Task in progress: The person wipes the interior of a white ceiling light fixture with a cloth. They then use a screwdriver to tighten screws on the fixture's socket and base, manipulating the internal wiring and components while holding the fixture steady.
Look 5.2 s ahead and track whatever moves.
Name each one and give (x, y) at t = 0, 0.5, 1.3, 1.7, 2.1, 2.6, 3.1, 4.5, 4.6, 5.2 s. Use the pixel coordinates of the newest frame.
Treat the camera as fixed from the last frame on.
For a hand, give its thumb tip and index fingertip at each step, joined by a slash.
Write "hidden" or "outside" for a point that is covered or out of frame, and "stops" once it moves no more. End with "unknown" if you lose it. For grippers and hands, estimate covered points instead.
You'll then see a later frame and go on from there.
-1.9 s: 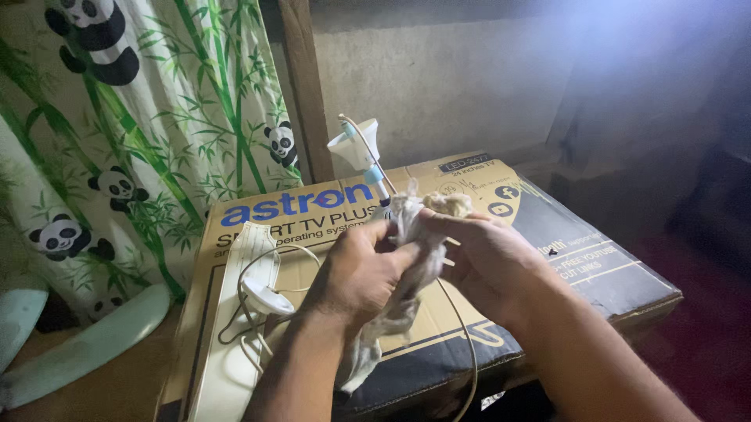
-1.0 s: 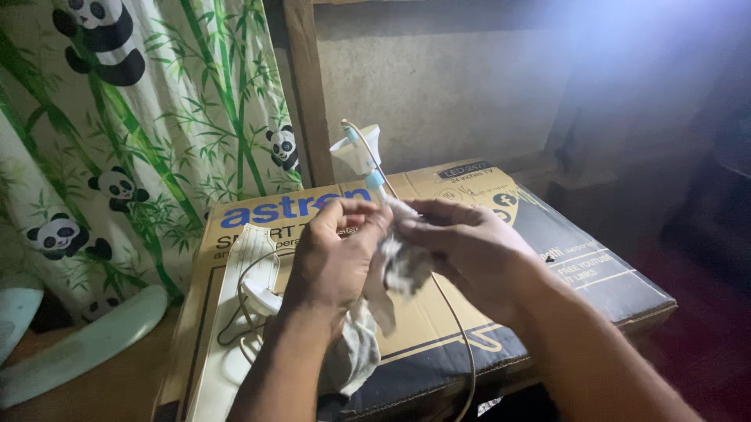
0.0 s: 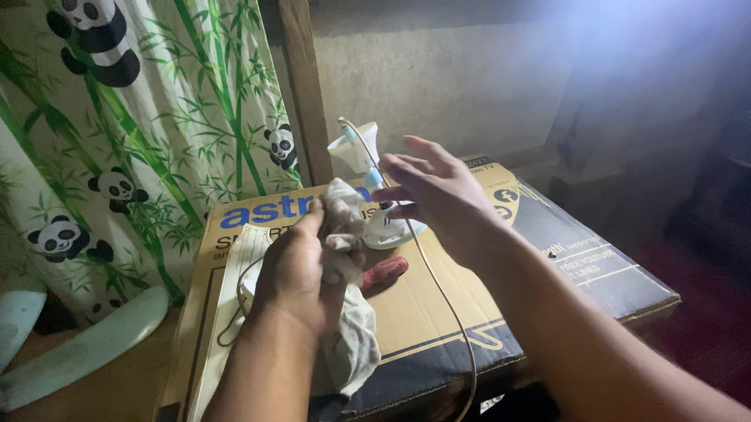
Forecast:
white cleaning cloth: (345, 270) (357, 252) (438, 231) (388, 207) (420, 205) (413, 203) (409, 205) (459, 195) (458, 195) (450, 188)
white ceiling fixture with cord: (372, 179) (378, 194) (431, 198) (433, 212) (431, 206) (425, 203) (417, 203) (479, 209) (478, 209) (472, 202)
left hand: (319, 194)/(342, 198) (341, 161)/(358, 166) (445, 227)/(454, 210) (387, 163)/(388, 172) (413, 174)/(409, 174) (403, 190)/(400, 190) (399, 200)/(396, 202) (480, 183)/(463, 189) (476, 187)/(468, 199) (461, 211)/(452, 210)
right hand: (392, 157)/(402, 141) (411, 207)/(400, 223) (493, 155)/(442, 183) (484, 186)/(434, 193) (463, 175)/(415, 193) (462, 167)/(411, 191) (459, 167)/(405, 197) (525, 167)/(477, 174) (526, 170)/(478, 178) (518, 160)/(476, 176)

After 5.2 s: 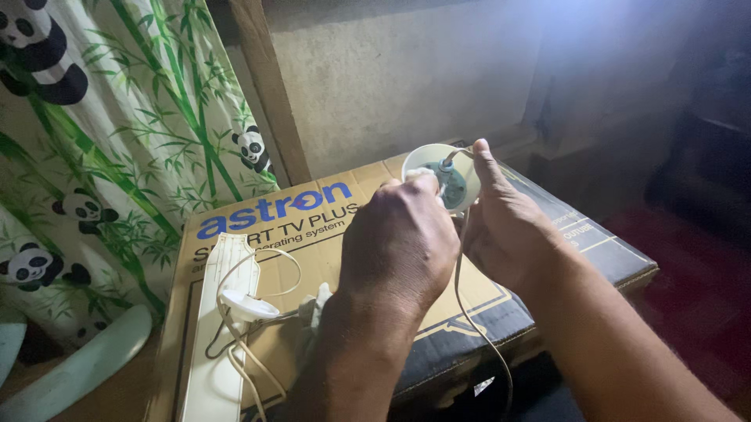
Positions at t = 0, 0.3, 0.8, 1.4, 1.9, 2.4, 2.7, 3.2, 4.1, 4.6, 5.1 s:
white cleaning cloth: (419, 178) (434, 184) (438, 191) (413, 162) (421, 176) (405, 179) (398, 178) (396, 150) (385, 175) (381, 184) (379, 188)
white ceiling fixture with cord: (444, 190) (443, 189) (433, 185) (440, 192) (432, 195) (426, 199) (424, 199) (435, 199) (423, 210) (419, 212) (416, 215)
left hand: (431, 201)/(424, 200) (437, 206)/(440, 202) (436, 209)/(423, 207) (414, 189)/(421, 166) (432, 177)/(432, 205) (429, 197)/(396, 197) (412, 197)/(410, 186) (411, 151)/(387, 147) (392, 177)/(373, 159) (395, 194)/(378, 187) (404, 204)/(382, 198)
right hand: (485, 143)/(445, 163) (486, 146)/(435, 170) (459, 151)/(422, 171) (484, 141)/(425, 153) (481, 147)/(440, 192) (468, 143)/(419, 172) (465, 147)/(416, 181) (466, 143)/(409, 175) (454, 138)/(398, 169) (449, 143)/(395, 175) (449, 148)/(403, 191)

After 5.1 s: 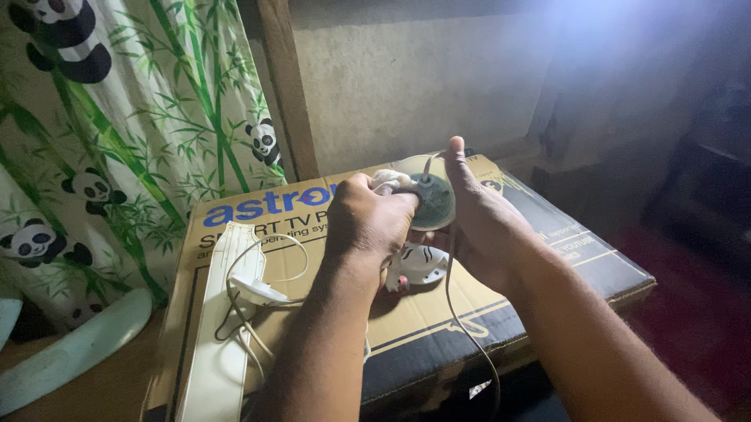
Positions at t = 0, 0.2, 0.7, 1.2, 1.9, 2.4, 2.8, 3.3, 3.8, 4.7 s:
white cleaning cloth: (390, 182) (389, 182) (424, 185) (386, 166) (387, 179) (305, 281) (317, 301) (347, 317) (317, 238) (82, 348)
white ceiling fixture with cord: (426, 211) (426, 209) (433, 190) (428, 203) (426, 202) (412, 205) (415, 206) (406, 206) (379, 191) (275, 238)
left hand: (414, 200)/(391, 192) (406, 187)/(385, 187) (450, 182)/(408, 181) (383, 165)/(367, 153) (383, 171)/(391, 186) (271, 196)/(269, 209) (297, 235)/(291, 228) (343, 293)/(346, 280) (304, 211)/(294, 193) (73, 310)/(36, 336)
right hand: (463, 146)/(414, 186) (458, 141)/(405, 180) (469, 137)/(400, 175) (474, 143)/(413, 175) (475, 137)/(418, 166) (460, 142)/(415, 174) (466, 143)/(433, 157) (451, 147)/(412, 174) (399, 166)/(373, 176) (267, 243)/(273, 219)

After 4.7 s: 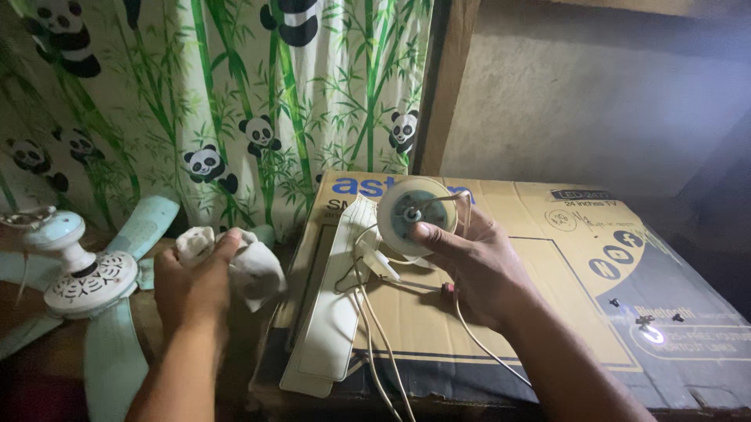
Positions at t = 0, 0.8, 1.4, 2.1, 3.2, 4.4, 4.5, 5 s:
white cleaning cloth: (241, 265) (239, 302) stops
white ceiling fixture with cord: (418, 220) (434, 205) (513, 216) (571, 223) (581, 209) (549, 224) (545, 224) (549, 218)
red-handled screwdriver: (444, 290) (444, 290) (451, 291) (514, 168) (549, 122) (579, 72) (573, 72) (565, 81)
left hand: (235, 232)/(201, 244) (397, 238)/(357, 231) (484, 318)/(478, 279) (576, 169)/(546, 154) (668, 89)/(608, 70) (696, 5)/outside (686, 6)/outside (667, 6)/outside
right hand: (416, 223)/(416, 204) (436, 204)/(430, 184) (537, 207)/(513, 191) (618, 200)/(581, 187) (627, 177)/(594, 179) (571, 197)/(550, 192) (570, 200)/(549, 191) (579, 188)/(557, 185)

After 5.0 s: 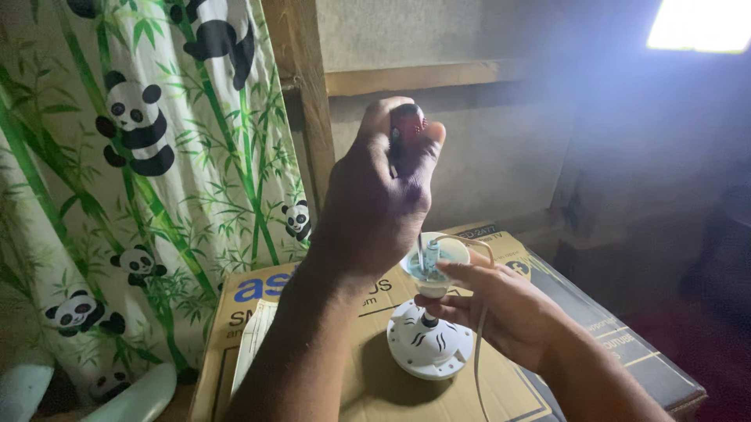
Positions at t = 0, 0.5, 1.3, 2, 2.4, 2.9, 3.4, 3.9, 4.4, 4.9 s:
white ceiling fixture with cord: (432, 295) (431, 296) (430, 303) (428, 301) (431, 305) (456, 266) (430, 289) (431, 311) (410, 308) (429, 289)
red-handled screwdriver: (411, 170) (408, 167) (414, 188) (419, 209) (433, 208) (416, 254) (389, 366) outside outside (440, 398)
left hand: (437, 132)/(414, 113) (436, 141)/(408, 103) (439, 169)/(421, 103) (426, 148)/(437, 130) (452, 172)/(450, 127) (439, 259)/(418, 216) (399, 364)/(357, 348) (405, 378)/(409, 421) (408, 402)/outside (428, 357)/(451, 383)
right hand: (445, 264)/(433, 260) (459, 253)/(436, 262) (452, 268)/(432, 268) (454, 269)/(444, 263) (456, 270)/(442, 269) (451, 277)/(447, 241) (437, 299)/(430, 263) (448, 278)/(435, 290) (442, 270)/(411, 292) (448, 275)/(421, 287)

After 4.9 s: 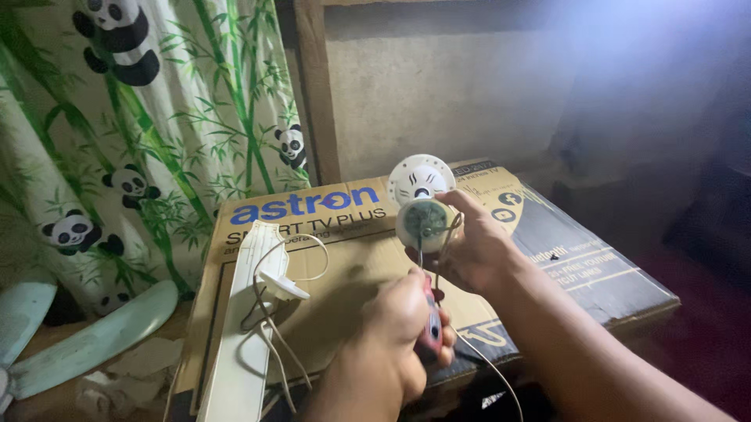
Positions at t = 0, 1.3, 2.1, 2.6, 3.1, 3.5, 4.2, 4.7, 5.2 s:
white ceiling fixture with cord: (422, 209) (436, 203) (447, 204) (452, 202) (451, 201) (449, 203) (441, 205) (438, 209) (433, 207)
red-handled screwdriver: (428, 305) (434, 277) (439, 276) (440, 279) (436, 280) (433, 290) (435, 300) (425, 308) (421, 288)
left hand: (419, 269)/(439, 292) (438, 270)/(449, 299) (452, 272)/(454, 300) (445, 251)/(446, 266) (438, 263)/(448, 273) (441, 260)/(441, 272) (439, 269)/(440, 287) (410, 280)/(426, 308) (424, 289)/(421, 317)
right hand: (442, 194)/(415, 209) (477, 172)/(451, 193) (477, 200)/(446, 204) (480, 199)/(442, 202) (484, 199)/(442, 206) (480, 201)/(443, 204) (467, 206)/(439, 214) (459, 208)/(429, 215) (449, 205)/(452, 222)

